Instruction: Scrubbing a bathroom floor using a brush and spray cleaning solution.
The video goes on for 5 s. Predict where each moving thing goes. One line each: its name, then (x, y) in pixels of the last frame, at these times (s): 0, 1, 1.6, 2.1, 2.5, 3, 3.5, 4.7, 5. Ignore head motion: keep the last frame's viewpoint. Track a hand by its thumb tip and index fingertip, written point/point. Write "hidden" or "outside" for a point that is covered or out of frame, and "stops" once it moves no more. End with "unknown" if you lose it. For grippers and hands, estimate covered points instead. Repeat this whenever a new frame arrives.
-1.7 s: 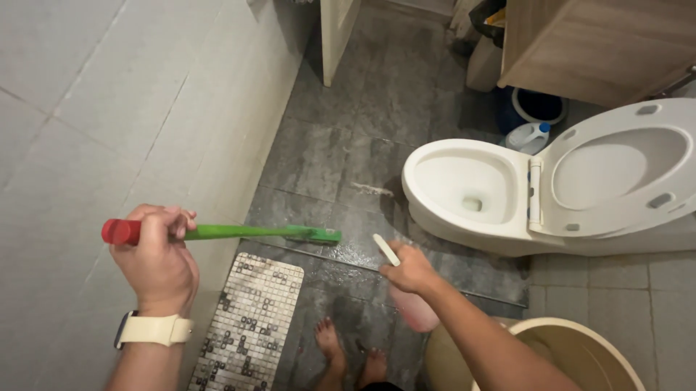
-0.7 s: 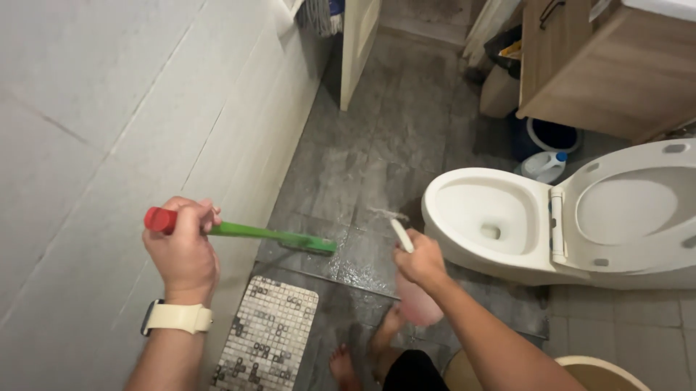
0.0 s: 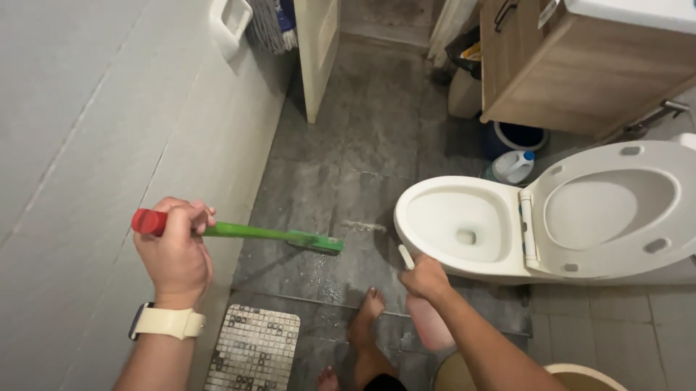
green long-handled scrub brush: (245, 231) (256, 166) (223, 172) (222, 186) (239, 201) (269, 187) (322, 123) (376, 0) outside
pink spray bottle: (427, 315) (427, 224) (387, 213) (425, 262) (438, 287) (463, 265) (485, 221) (482, 87) (503, 28)
left hand: (194, 206)/(196, 220) (200, 144)/(206, 161) (171, 152)/(174, 166) (170, 165)/(172, 179) (191, 174)/(194, 187) (219, 143)/(221, 158) (282, 78)/(284, 91) outside outside
right hand: (405, 272)/(410, 260) (406, 199)/(407, 193) (364, 199)/(366, 193) (400, 243)/(399, 237) (415, 250)/(419, 243) (444, 218)/(449, 211) (470, 186)/(474, 182) (459, 81)/(457, 79) (484, 38)/(491, 39)

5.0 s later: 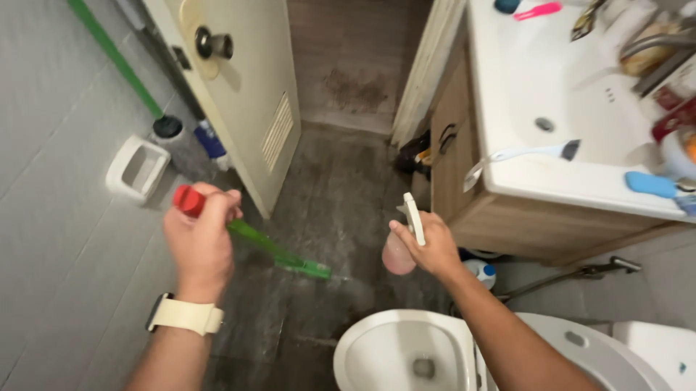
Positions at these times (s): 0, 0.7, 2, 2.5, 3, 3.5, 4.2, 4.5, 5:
green long-handled scrub brush: (256, 238) (333, 228) outside outside outside outside outside outside outside
pink spray bottle: (400, 245) (551, 154) (492, 268) hidden hidden hidden hidden hidden hidden
left hand: (228, 195)/(225, 207) (332, 166)/(325, 172) outside outside outside outside outside outside outside
right hand: (396, 225)/(407, 218) (572, 107)/(583, 127) (292, 379)/outside outside outside outside outside outside outside

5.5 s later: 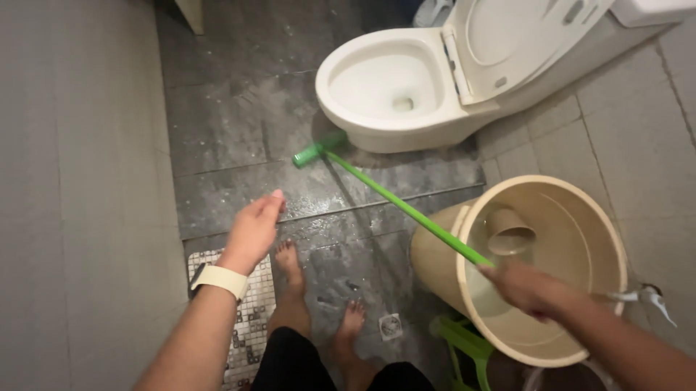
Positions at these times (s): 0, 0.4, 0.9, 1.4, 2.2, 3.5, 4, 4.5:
green long-handled scrub brush: (397, 202) (366, 191) (315, 164) (256, 161) (231, 153) (290, 159) (259, 204) (232, 214)
left hand: (277, 194)/(283, 204) (261, 201)/(265, 210) (266, 204)/(266, 209) (278, 205)/(294, 217) (209, 216)/(207, 213) (268, 220)/(270, 220) (216, 276)/(214, 267) (174, 271)/(181, 262)
right hand: (482, 264)/(513, 299) (438, 264)/(441, 264) (376, 227)/(380, 229) (294, 206)/(287, 220) (271, 177)/(280, 184) (376, 181)/(377, 191) (361, 182)/(366, 196) (360, 206)/(364, 212)

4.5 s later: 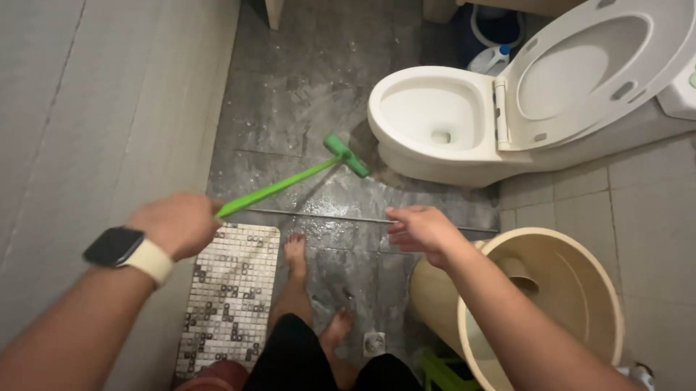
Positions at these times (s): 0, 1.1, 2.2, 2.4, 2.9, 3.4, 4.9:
green long-handled scrub brush: (281, 186) (301, 179) (246, 196) (276, 197) (332, 165) (259, 200) (201, 181)
left hand: (222, 220)/(226, 215) (239, 210)/(246, 200) (189, 248)/(190, 238) (234, 257)/(229, 253) (308, 214)/(306, 211) (221, 262)/(219, 263) (151, 251)/(146, 252)
right hand: (392, 211)/(391, 219) (376, 224)/(377, 231) (350, 233)/(355, 240) (329, 232)/(333, 237) (366, 228)/(368, 236) (252, 231)/(260, 259) (175, 249)/(189, 228)

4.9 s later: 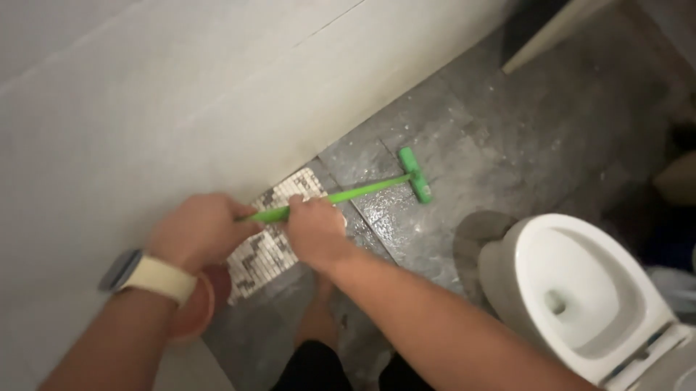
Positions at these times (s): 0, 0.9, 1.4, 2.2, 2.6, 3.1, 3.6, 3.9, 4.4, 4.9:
green long-handled scrub brush: (343, 197) (282, 280) (381, 223) (420, 209) (309, 255) (448, 190) (440, 197) (306, 245) (283, 219) (385, 138)
left hand: (262, 229)/(257, 218) (176, 330)/(179, 319) (329, 268)/(316, 264) (364, 252)/(350, 250) (220, 313)/(217, 302) (402, 230)/(387, 230) (390, 242)/(370, 242) (217, 303)/(211, 296) (211, 265)/(200, 261) (334, 176)/(319, 181)
right hand: (275, 226)/(298, 215) (198, 331)/(214, 291) (336, 255)/(344, 241) (365, 249)/(372, 237) (229, 303)/(253, 285) (393, 227)/(407, 208) (377, 239)/(390, 217) (225, 297)/(246, 267) (216, 258)/(237, 239) (349, 175)/(355, 156)

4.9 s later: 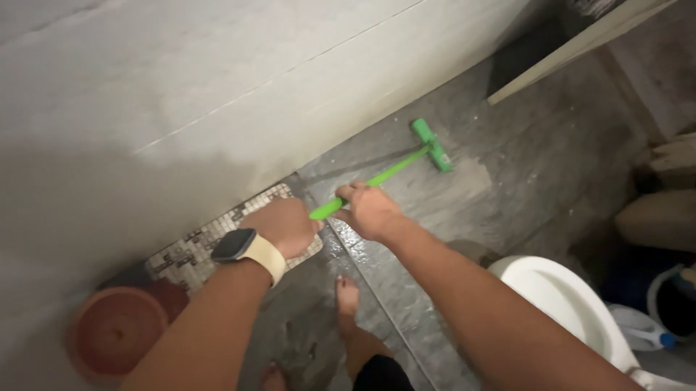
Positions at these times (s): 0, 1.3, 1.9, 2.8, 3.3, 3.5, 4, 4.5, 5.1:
green long-handled scrub brush: (377, 180) (246, 214) (368, 175) (274, 222) (325, 203) (245, 246) (247, 239) (260, 247) (285, 228)
left hand: (320, 223)/(302, 225) (140, 267)/(85, 276) (316, 227)/(300, 230) (177, 303)/(161, 306) (261, 266)/(242, 274) (143, 336)/(140, 329) (155, 318)/(135, 330) (171, 326)/(153, 340) (218, 295)/(200, 301)
right hand: (335, 216)/(342, 193) (181, 241)/(197, 225) (337, 213)/(336, 201) (216, 271)/(223, 251) (286, 247)/(288, 229) (185, 314)/(195, 283) (197, 285)/(207, 268) (208, 302)/(215, 284) (246, 271)/(253, 253)

